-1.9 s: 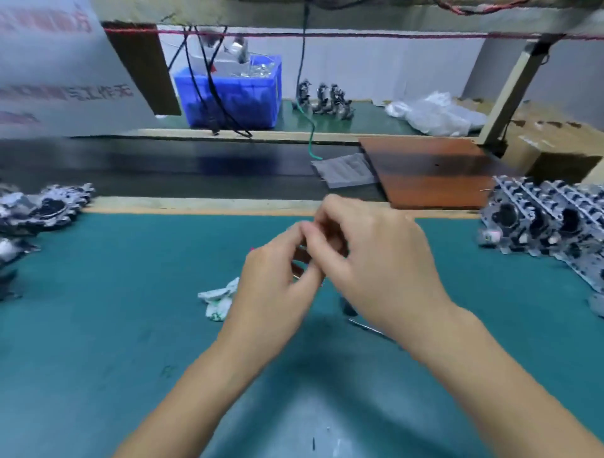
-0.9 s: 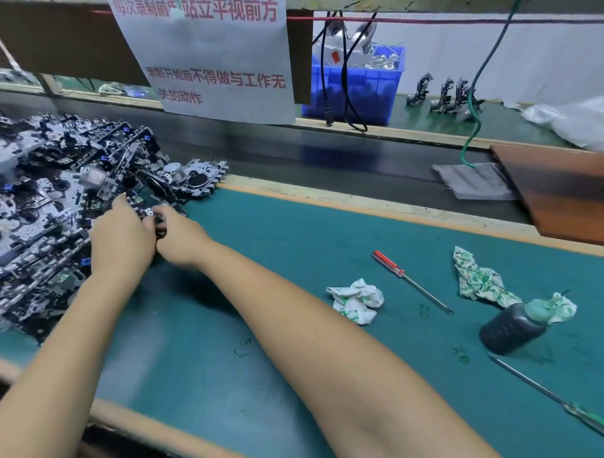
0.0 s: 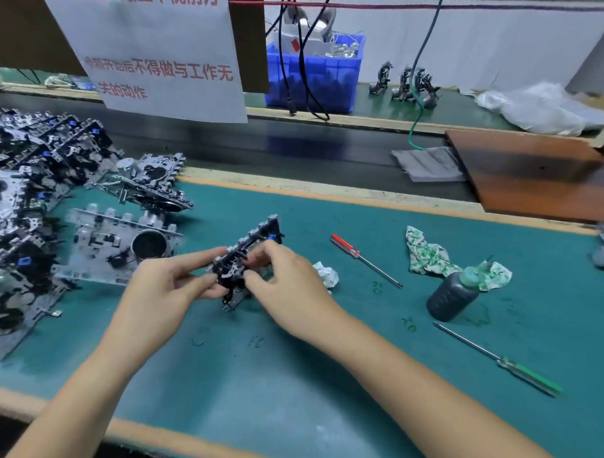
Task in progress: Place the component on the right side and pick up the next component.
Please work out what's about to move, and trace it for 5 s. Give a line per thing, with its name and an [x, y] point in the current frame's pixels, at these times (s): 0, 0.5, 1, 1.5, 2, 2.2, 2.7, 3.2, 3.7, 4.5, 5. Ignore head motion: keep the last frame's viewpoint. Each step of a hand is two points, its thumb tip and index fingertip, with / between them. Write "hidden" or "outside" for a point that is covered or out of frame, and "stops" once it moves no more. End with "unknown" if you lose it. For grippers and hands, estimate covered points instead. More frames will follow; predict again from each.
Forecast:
metal cassette deck mechanism: [245, 262] [290, 269] [342, 259] [452, 379] [445, 380] [446, 381] [455, 382] [459, 384] [463, 384] [447, 385] [448, 361]
left hand: [212, 277]/[231, 253] [256, 271]/[267, 254] [298, 269]/[310, 240] [397, 373]/[422, 369] [410, 420]/[410, 314] [417, 432]/[409, 318] [431, 441]/[411, 321] [434, 450]/[428, 316] [437, 437]/[432, 319] [421, 435]/[427, 321] [384, 294]/[436, 335]
right hand: [242, 269]/[240, 263] [336, 253]/[317, 237] [391, 244]/[369, 249] [495, 366]/[475, 383] [482, 362]/[475, 384] [476, 364]/[469, 385] [502, 352]/[483, 370] [487, 345]/[484, 356] [516, 351]/[497, 352] [442, 430]/[430, 318] [495, 436]/[384, 376]

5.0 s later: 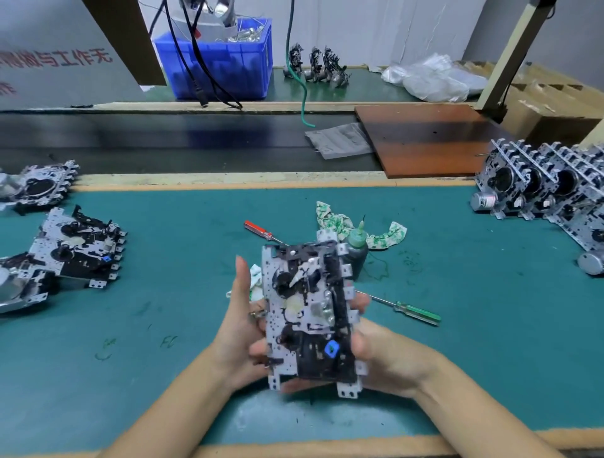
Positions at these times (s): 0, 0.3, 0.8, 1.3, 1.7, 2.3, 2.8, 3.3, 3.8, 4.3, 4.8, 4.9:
metal cassette deck mechanism: [310, 314] [291, 313] [298, 322] [299, 322] [301, 323] [303, 321] [304, 323] [306, 326] [303, 322] [303, 314] [303, 328] [302, 327]
green-handled screwdriver: [398, 307] [348, 286] [382, 324] [380, 360] [373, 354] [373, 354] [376, 360] [381, 357] [389, 356] [407, 337] [385, 370] [384, 370]
left hand: [251, 266]/[331, 295] [285, 280]/[328, 286] [273, 276]/[331, 297] [272, 278]/[330, 300] [274, 276]/[332, 300] [276, 277]/[331, 299] [276, 279]/[330, 301] [277, 277]/[305, 298] [273, 278]/[330, 300] [262, 271]/[332, 294] [274, 284]/[331, 304] [272, 284]/[331, 305]
right hand: [326, 368]/[273, 342] [345, 293]/[353, 310] [350, 294]/[353, 323] [326, 326]/[343, 365] [326, 320]/[340, 366] [324, 320]/[345, 367] [326, 324]/[355, 376] [324, 321]/[369, 373] [327, 314]/[371, 374] [378, 290]/[377, 323] [331, 326]/[353, 375] [328, 328]/[354, 381]

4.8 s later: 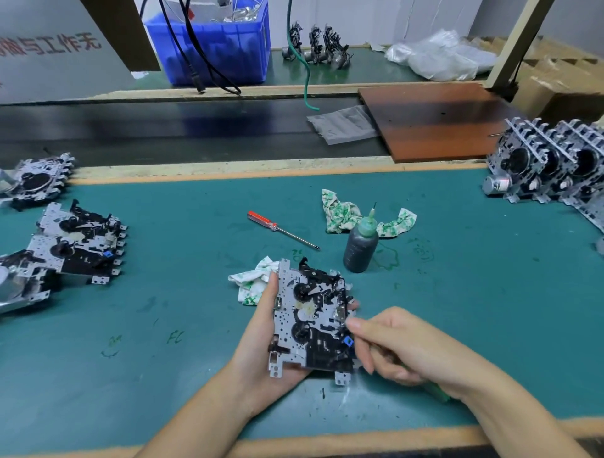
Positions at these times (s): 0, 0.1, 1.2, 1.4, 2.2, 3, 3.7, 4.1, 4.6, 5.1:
metal cassette deck mechanism: [312, 320] [312, 320] [314, 321] [316, 321] [313, 316] [311, 325] [336, 325] [342, 299] [344, 306] [340, 310]
green-handled screwdriver: [401, 364] [401, 364] [407, 362] [408, 360] [414, 342] [400, 312] [390, 310] hidden hidden hidden
left hand: [281, 276]/[341, 295] [279, 276]/[341, 296] [284, 276]/[339, 290] [286, 276]/[340, 292] [281, 267]/[345, 291] [281, 279]/[345, 299] [279, 265]/[290, 313] [332, 349]/[279, 317] [336, 353]/[278, 344] [331, 350]/[277, 352]
right hand: [343, 319]/[367, 369] [339, 321]/[368, 375] [336, 317]/[392, 373] [336, 321]/[391, 363] [371, 289]/[389, 327] [377, 285]/[373, 316] [364, 360]/[404, 349] [361, 336]/[400, 335] [370, 338]/[403, 333] [358, 347]/[394, 336]

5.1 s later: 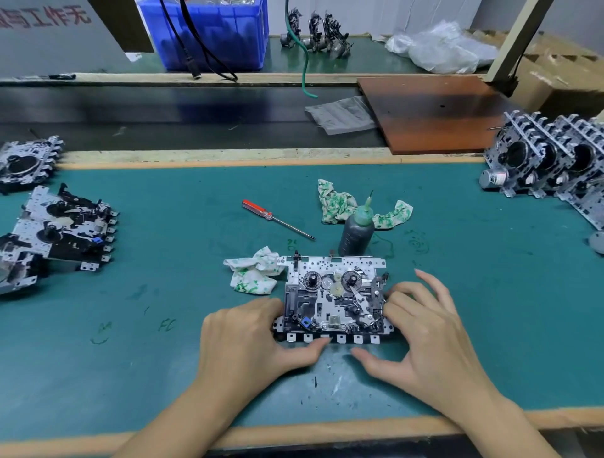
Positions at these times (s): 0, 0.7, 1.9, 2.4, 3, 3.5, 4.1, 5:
left hand: [324, 339]/[269, 341] [333, 357]/[270, 349] [307, 360]/[256, 347] [329, 363]/[262, 349] [331, 374]/[273, 351] [332, 356]/[275, 351] [331, 362]/[267, 357] [329, 353]/[260, 347]
right hand: [351, 337]/[387, 326] [351, 334]/[396, 334] [354, 335]/[393, 339] [355, 340]/[392, 337] [349, 338]/[395, 336] [349, 343]/[388, 338] [352, 343]/[393, 336] [389, 243]/[393, 237]

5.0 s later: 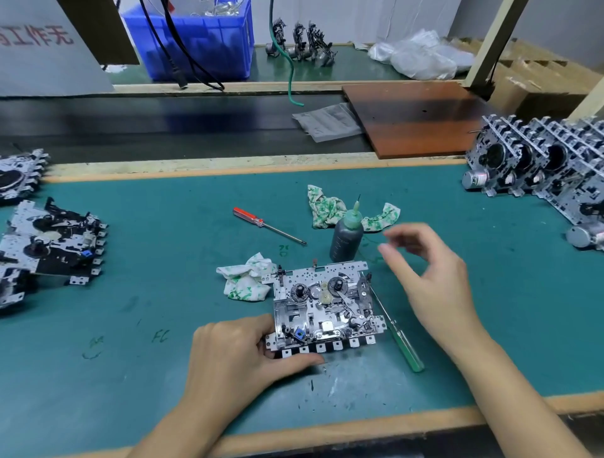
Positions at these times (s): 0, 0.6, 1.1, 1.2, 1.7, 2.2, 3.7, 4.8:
metal cassette deck mechanism: [324, 308] [298, 285] [304, 286] [304, 285] [303, 285] [303, 285] [305, 286] [318, 303]
dark lubricant bottle with green nozzle: [347, 237] [396, 227] [395, 245] [404, 252] [393, 270] [384, 272] [355, 227] [353, 225]
left hand: [324, 356]/[255, 353] [308, 331]/[263, 342] [310, 328]/[270, 339] [310, 328]/[268, 340] [311, 330]/[268, 343] [313, 329]/[268, 343] [319, 333]/[266, 341] [329, 294]/[320, 277]
right hand: [378, 245]/[382, 239] [395, 217]/[408, 203] [378, 248]/[390, 235] [382, 257]/[390, 236] [395, 246]/[380, 262] [376, 254]/[373, 260] [346, 239]/[364, 213] [336, 320]/[329, 277]

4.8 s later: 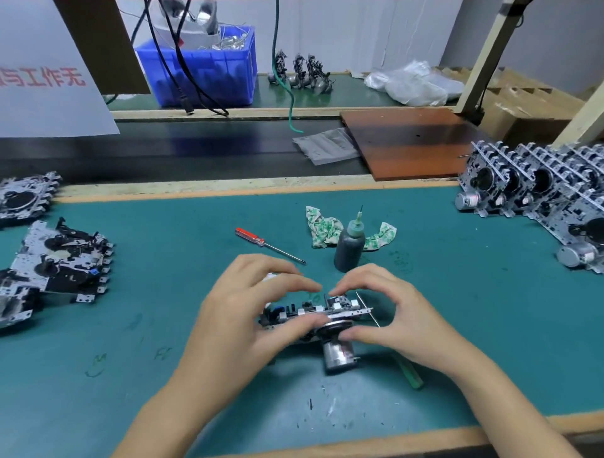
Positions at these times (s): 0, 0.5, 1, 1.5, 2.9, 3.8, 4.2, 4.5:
metal cassette deck mechanism: [316, 321] [322, 323] [322, 319] [322, 321] [324, 322] [359, 309] [517, 264] [554, 245]
left hand: [327, 312]/[318, 295] [334, 309]/[333, 311] [332, 307]/[332, 310] [332, 307]/[335, 309] [333, 311]/[334, 314] [344, 283]/[338, 281] [525, 307]/[505, 263] [540, 305]/[535, 249]
right hand: [334, 337]/[327, 295] [330, 336]/[324, 304] [330, 331]/[326, 300] [351, 332]/[352, 320] [346, 341]/[354, 319] [370, 292]/[398, 304] [525, 244]/[554, 270] [566, 222]/[586, 246]

